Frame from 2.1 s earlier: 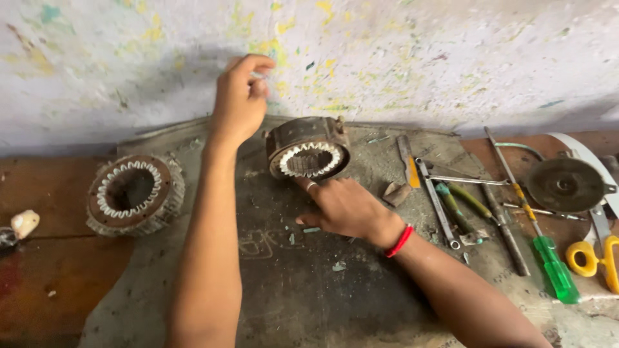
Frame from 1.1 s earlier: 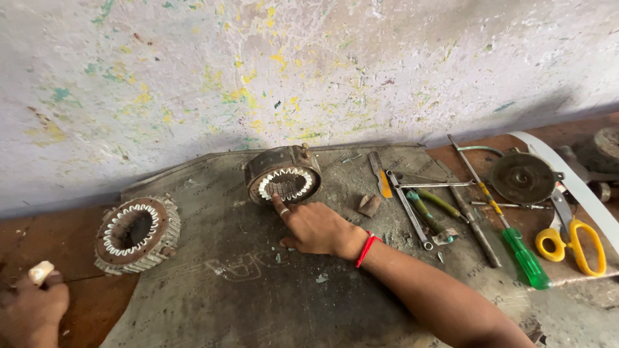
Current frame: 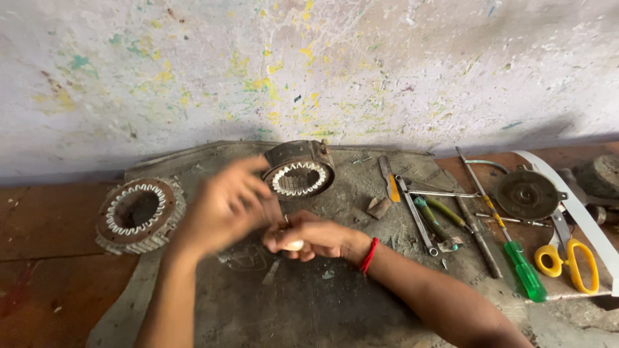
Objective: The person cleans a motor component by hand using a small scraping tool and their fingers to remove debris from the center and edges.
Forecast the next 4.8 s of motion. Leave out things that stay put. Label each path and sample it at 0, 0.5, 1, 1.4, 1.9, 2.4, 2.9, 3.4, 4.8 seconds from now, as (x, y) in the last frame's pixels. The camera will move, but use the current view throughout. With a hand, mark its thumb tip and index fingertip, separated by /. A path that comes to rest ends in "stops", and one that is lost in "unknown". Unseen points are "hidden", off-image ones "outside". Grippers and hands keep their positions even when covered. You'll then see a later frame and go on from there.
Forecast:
keys with cream-colored fob: (290, 244) (282, 261) (329, 331) hidden hidden hidden hidden hidden hidden
left hand: (272, 205)/(262, 169) (256, 144)/(271, 151) (259, 151)/(275, 156) (259, 151)/(275, 161) (260, 152)/(277, 159) (261, 151)/(276, 160) (260, 156)/(269, 154) (255, 153)/(266, 156) (303, 171)/(279, 144)
right hand: (269, 244)/(263, 242) (282, 275)/(283, 238) (344, 324)/(345, 306) (460, 296)/(469, 289) unknown

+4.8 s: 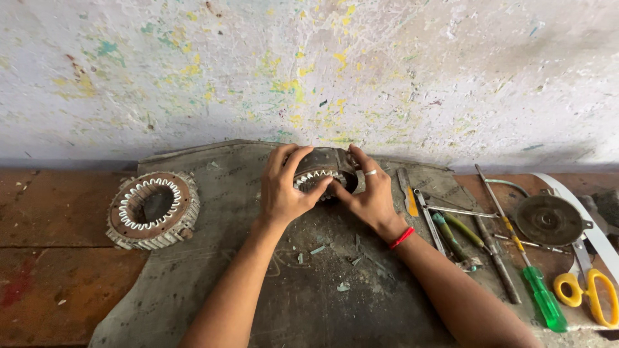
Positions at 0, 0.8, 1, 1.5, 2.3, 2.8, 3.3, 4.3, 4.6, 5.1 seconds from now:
left hand: (330, 178)/(309, 149) (330, 177)/(308, 149) (330, 176)/(308, 149) (332, 177)/(308, 148) (319, 174)/(309, 149) (317, 179)/(299, 133) (322, 179)/(312, 142) (318, 180)/(309, 141) (317, 178)/(307, 138) (318, 182)/(300, 132)

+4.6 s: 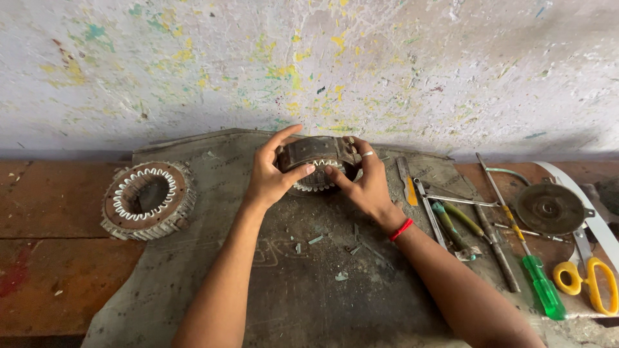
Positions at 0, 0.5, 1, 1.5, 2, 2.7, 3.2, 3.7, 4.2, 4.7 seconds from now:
dark smooth-sided motor stator: (315, 162) (316, 164) (317, 164) (318, 168) (318, 167) (322, 165) (269, 145) (42, 164) (58, 174) (69, 181)
left hand: (314, 169)/(303, 128) (315, 173)/(296, 121) (310, 183)/(299, 132) (266, 157)/(255, 172) (289, 150)/(280, 159) (310, 164)/(303, 158) (263, 155)/(240, 147) (11, 175)/(18, 171) unknown
right hand: (329, 170)/(349, 138) (328, 170)/(347, 138) (334, 173)/(345, 141) (399, 145)/(392, 175) (357, 148)/(358, 165) (333, 184)/(343, 160) (330, 182)/(332, 153) (340, 174)/(336, 160) (342, 177)/(336, 167) (340, 182)/(335, 171)

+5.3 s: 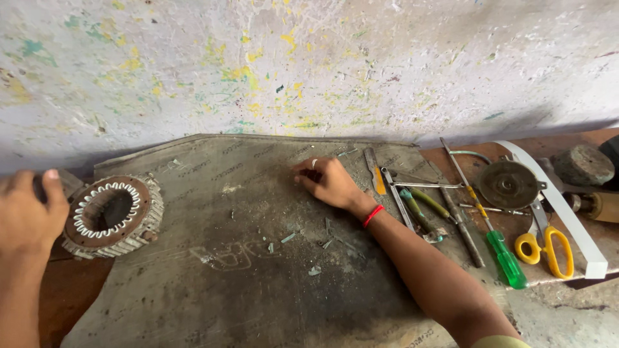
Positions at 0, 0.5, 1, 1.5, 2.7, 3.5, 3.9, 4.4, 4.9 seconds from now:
dark smooth-sided motor stator: (46, 191) (46, 193) (46, 184) (36, 206) stops
round motor end cover with green wire: (508, 185) (508, 185) (508, 185) (508, 185) (320, 175) (294, 172) (292, 174) (289, 177) (272, 167)
left hand: (51, 186)/(35, 191) (62, 186)/(41, 189) (80, 176)/(58, 171) (237, 134)/(236, 131) (273, 160)/(287, 159) (280, 171)/(283, 166) (281, 186)/(285, 175) (280, 199)/(287, 183) (262, 163)/(267, 158)
right hand: (299, 180)/(293, 169) (300, 182)/(293, 171) (306, 172)/(297, 163) (384, 118)/(385, 108) (331, 140)/(328, 143) (309, 173)/(307, 163) (309, 179)/(305, 172) (312, 178)/(306, 174) (347, 150)/(349, 144)

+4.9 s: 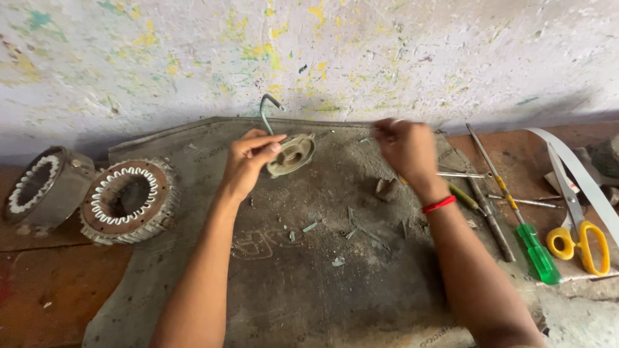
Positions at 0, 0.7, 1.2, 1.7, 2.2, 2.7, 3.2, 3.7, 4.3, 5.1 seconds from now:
round motor end cover with green wire: (290, 155) (290, 162) (292, 162) (275, 160) (275, 160) (275, 162) (277, 162) (277, 162) stops
flat scraper blade with orange end: (400, 177) (400, 177) (395, 147) (358, 143) (319, 158) (283, 170) (277, 175) (281, 176) (282, 169) (282, 175)
left hand: (279, 150)/(284, 145) (298, 170)/(298, 161) (306, 178)/(305, 165) (265, 139)/(265, 135) (270, 141)/(261, 146) (271, 144)/(270, 147) (276, 147)/(274, 151) (276, 148)/(272, 153) (280, 149)/(275, 153) (283, 157)/(281, 159)
right hand: (372, 138)/(373, 131) (387, 155)/(395, 141) (397, 145)/(399, 136) (383, 135)/(380, 117) (332, 157)/(333, 156) (307, 179)/(301, 165) (302, 187)/(288, 171) (304, 187)/(294, 174) (304, 179)/(298, 166) (302, 183)/(295, 172)

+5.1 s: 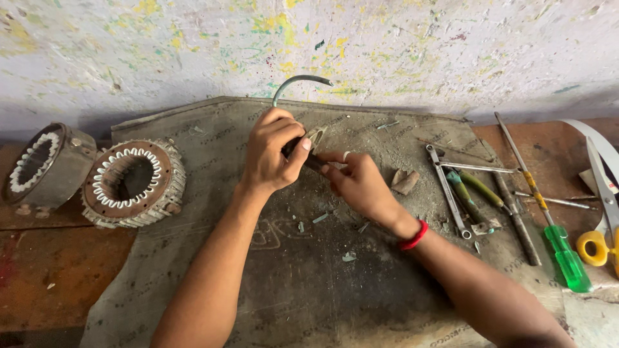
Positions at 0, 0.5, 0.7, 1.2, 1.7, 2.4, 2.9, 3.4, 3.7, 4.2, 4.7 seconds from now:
flat scraper blade with orange end: (315, 162) (317, 160) (324, 163) (358, 143) (347, 144) (325, 157) (356, 130) (328, 167) (320, 167) (313, 167) (312, 168)
left hand: (308, 140)/(303, 141) (307, 139)/(303, 138) (303, 137)/(300, 136) (295, 130)/(293, 129) (294, 130)/(292, 131) (295, 131)/(292, 132) (293, 131)/(292, 133) (293, 131)/(293, 132) (294, 134)/(293, 134) (300, 138)/(297, 139) (303, 139)/(298, 139)
right hand: (326, 169)/(318, 157) (326, 165)/(318, 153) (337, 168)/(327, 157) (378, 140)/(334, 146) (350, 148)/(337, 160) (329, 163)/(326, 164) (354, 142)/(354, 128) (334, 180)/(326, 156) (327, 178)/(320, 160) (318, 183)/(308, 167) (321, 177)/(309, 160)

